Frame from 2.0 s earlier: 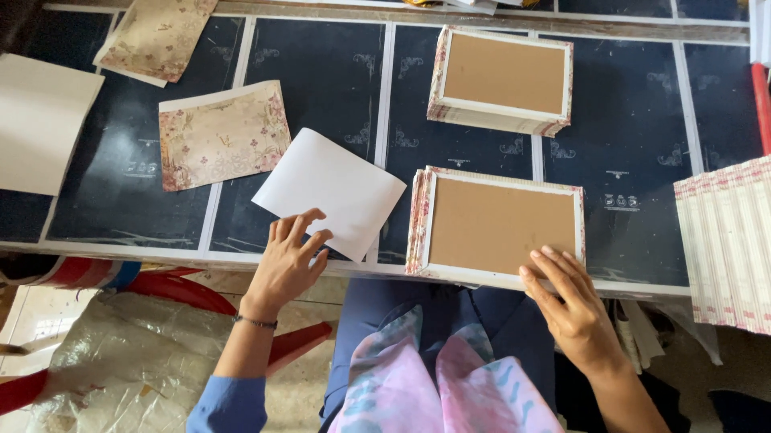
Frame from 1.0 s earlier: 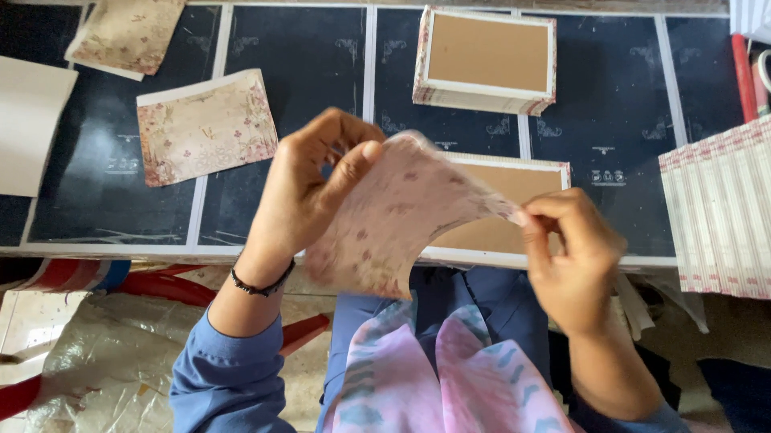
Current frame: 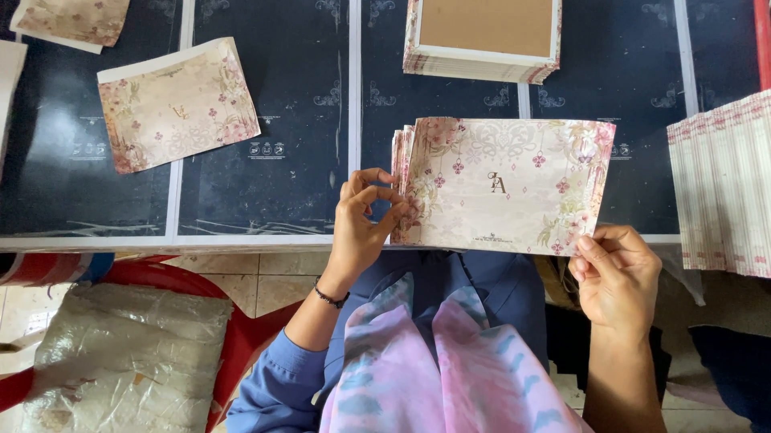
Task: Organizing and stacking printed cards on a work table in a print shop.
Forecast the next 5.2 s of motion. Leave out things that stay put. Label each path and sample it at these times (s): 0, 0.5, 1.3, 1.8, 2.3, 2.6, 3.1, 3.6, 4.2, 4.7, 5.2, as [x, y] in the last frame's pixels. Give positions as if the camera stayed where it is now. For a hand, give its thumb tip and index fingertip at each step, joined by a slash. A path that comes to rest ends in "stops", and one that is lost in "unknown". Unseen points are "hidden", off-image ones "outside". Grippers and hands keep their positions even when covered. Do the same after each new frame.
floral printed sheet with white back: [504, 185] [527, 180] [535, 185] [504, 177] [496, 177] [502, 175] [511, 166] [498, 178] [498, 178] hidden hidden
brown board card with floral border: [487, 24] [487, 24] [487, 24] [487, 24] [487, 24] [487, 24] [487, 24] [488, 4] [533, 131] [470, 189] [468, 214]
left hand: [404, 204]/[403, 203] [406, 206]/[401, 206] [401, 207]/[388, 200] [411, 232]/[408, 196] [407, 192]/[411, 159] [407, 190]/[410, 156] [412, 194]/[411, 158] [409, 192]/[412, 155] [406, 190]/[410, 151] [307, 162]/[312, 146] [224, 63]/[212, 71]
right hand: [582, 242]/[590, 240] [574, 240]/[584, 235] [560, 245]/[579, 236] [564, 243]/[570, 227] [564, 243]/[565, 230] [561, 225]/[563, 206] [531, 181]/[552, 138] [509, 74]/[502, 29] [597, 191]/[585, 167] [499, 263]/[502, 225] [504, 255]/[509, 223]

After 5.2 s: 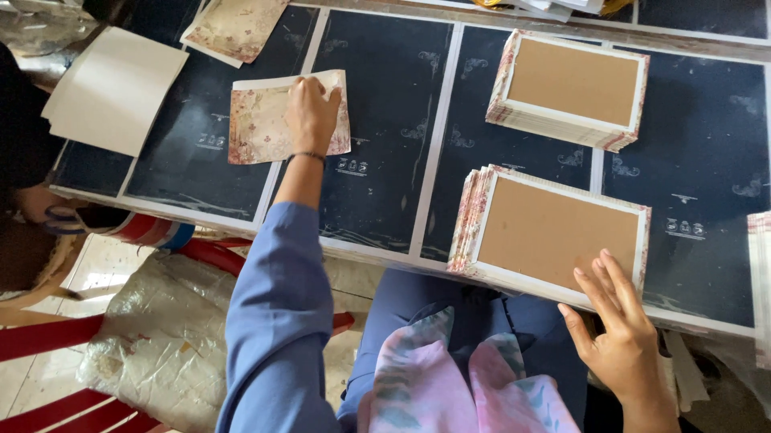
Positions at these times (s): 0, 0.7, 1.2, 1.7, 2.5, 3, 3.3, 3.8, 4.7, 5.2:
floral printed sheet with white back: [287, 120] [341, 176] [332, 143] [291, 36] [579, 202] [575, 238] [573, 238] [555, 239] stops
floral printed sheet with white back: [283, 81] [386, 169] [357, 194] [353, 180] stops
left hand: [337, 90]/[326, 95] [373, 204]/[371, 203] [328, 167]/[326, 160] [169, 10]/[171, 40] [477, 213]/[485, 206] [477, 253]/[483, 239] [476, 254]/[482, 241] [479, 258]/[479, 243] [478, 261]/[482, 235] [480, 238]/[485, 221]
right hand: [566, 305]/[576, 274] [493, 257]/[487, 235] [405, 231]/[398, 221] [402, 209]/[405, 199] [647, 281]/[659, 276] [648, 307]/[659, 305] [642, 307]/[657, 305] [624, 300]/[645, 297] [622, 307]/[639, 290] [624, 311]/[635, 281]

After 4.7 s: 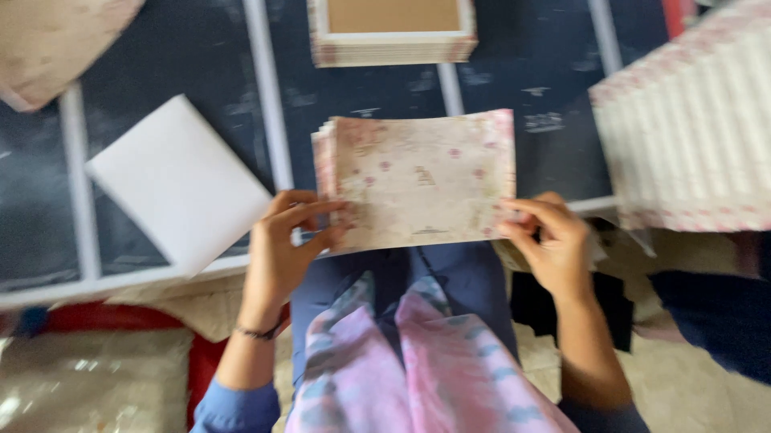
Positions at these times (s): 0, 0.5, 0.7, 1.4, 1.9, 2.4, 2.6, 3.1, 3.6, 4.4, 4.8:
floral printed sheet with white back: [181, 183] [181, 183] [181, 183] [181, 183] [181, 183] [181, 183] [181, 183] [186, 183] [152, 166] [348, 154] [448, 155]
brown board card with floral border: [393, 16] [393, 16] [393, 16] [393, 16] outside [425, 41] [428, 182] [405, 190] [434, 195] stops
left hand: [346, 233]/[340, 204] [338, 208]/[338, 187] [336, 182]/[331, 147] [333, 187]/[333, 152] [331, 183]/[330, 151] [333, 183]/[330, 142] [328, 181]/[328, 153] [138, 260]/[147, 232] [78, 227]/[90, 226] [226, 205]/[227, 207] [304, 223]/[299, 204]
right hand: [500, 223]/[509, 202] [502, 227]/[503, 195] [502, 228]/[504, 192] [469, 151]/[485, 92] [427, 57]/[417, 14] [528, 53]/[512, 29] [497, 213]/[485, 198] [449, 241]/[446, 218] [452, 233]/[452, 209] [415, 237]/[426, 225] [526, 226]/[534, 207]

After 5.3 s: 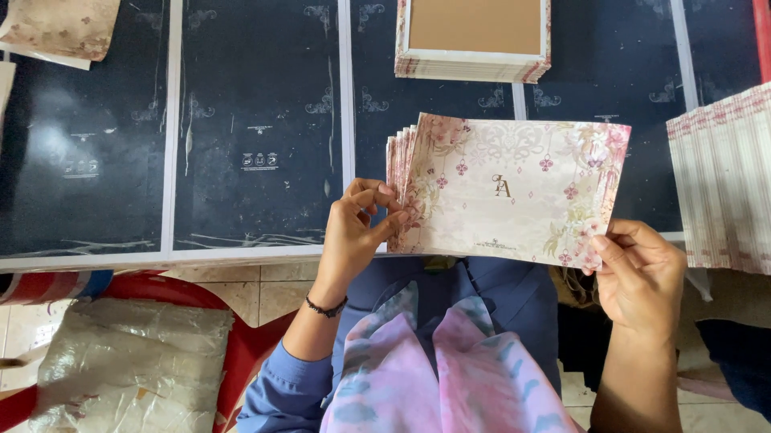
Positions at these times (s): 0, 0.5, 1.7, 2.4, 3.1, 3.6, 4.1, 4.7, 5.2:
floral printed sheet with white back: [506, 190] [507, 191] [491, 195] [494, 196] [487, 196] [484, 199] [486, 197] [486, 197] hidden
brown board card with floral border: [475, 25] [475, 25] [475, 25] [475, 25] [475, 25] [475, 25] [474, 10] [506, 27] [482, 195]
stack of floral cards and boards: [398, 162] [398, 162] [398, 162] [398, 162] [398, 162] [479, 202] stops
left hand: [406, 213]/[400, 212] [408, 214]/[401, 212] [406, 216]/[399, 204] [414, 190]/[418, 152] [412, 188]/[416, 152] [418, 166]/[417, 125] [351, 177]/[360, 171] [359, 181]/[368, 175] [350, 168]/[353, 162]
right hand: [598, 242]/[600, 227] [592, 240]/[596, 228] [575, 239]/[581, 229] [571, 242]/[575, 221] [532, 223]/[562, 157] [546, 202]/[579, 143] [493, 83]/[509, 9] [592, 32]/[577, 18] [511, 247]/[507, 236]

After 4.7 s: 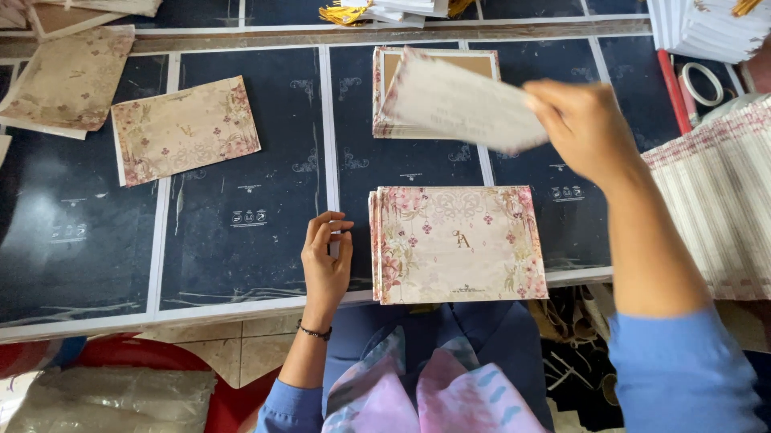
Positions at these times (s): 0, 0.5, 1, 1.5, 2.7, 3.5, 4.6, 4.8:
floral printed sheet with white back: [187, 130] [187, 130] [180, 131] [183, 152] [141, 161] [456, 243] [473, 239] [473, 239]
sheet with white back: hidden hidden [115, 149] [189, 158] [253, 227] stops
brown board card with floral border: [464, 102] [457, 243] [459, 242] [459, 242] [459, 242] hidden hidden hidden
left hand: [344, 234]/[352, 228] [335, 222]/[338, 217] [259, 116]/[237, 112] [218, 168]/[218, 170] outside [349, 233]/[356, 232] [386, 283]/[380, 280] [386, 284]/[379, 280]
right hand: [532, 106]/[519, 96] [487, 288]/[482, 278] [477, 303]/[482, 275] [491, 283]/[487, 264] [359, 253]/[344, 242] [551, 278]/[550, 264] [554, 272]/[560, 267] [553, 271]/[559, 266]

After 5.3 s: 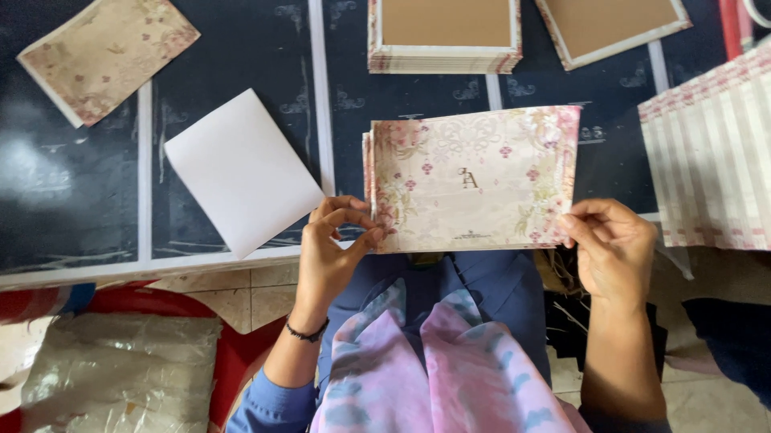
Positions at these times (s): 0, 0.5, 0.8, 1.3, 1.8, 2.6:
floral printed sheet with white back: [472, 180] [460, 185] [461, 186] [461, 188] [463, 189] [456, 189]
left hand: [381, 230]/[374, 229] [379, 233]/[373, 231] [380, 232]/[374, 232] [383, 234]/[375, 193] [374, 208]/[373, 180] [371, 207]/[374, 159]
right hand: [561, 220]/[572, 212] [547, 222]/[561, 214] [548, 222]/[561, 219] [543, 229]/[549, 216] [540, 244]/[550, 217] [501, 207]/[520, 137]

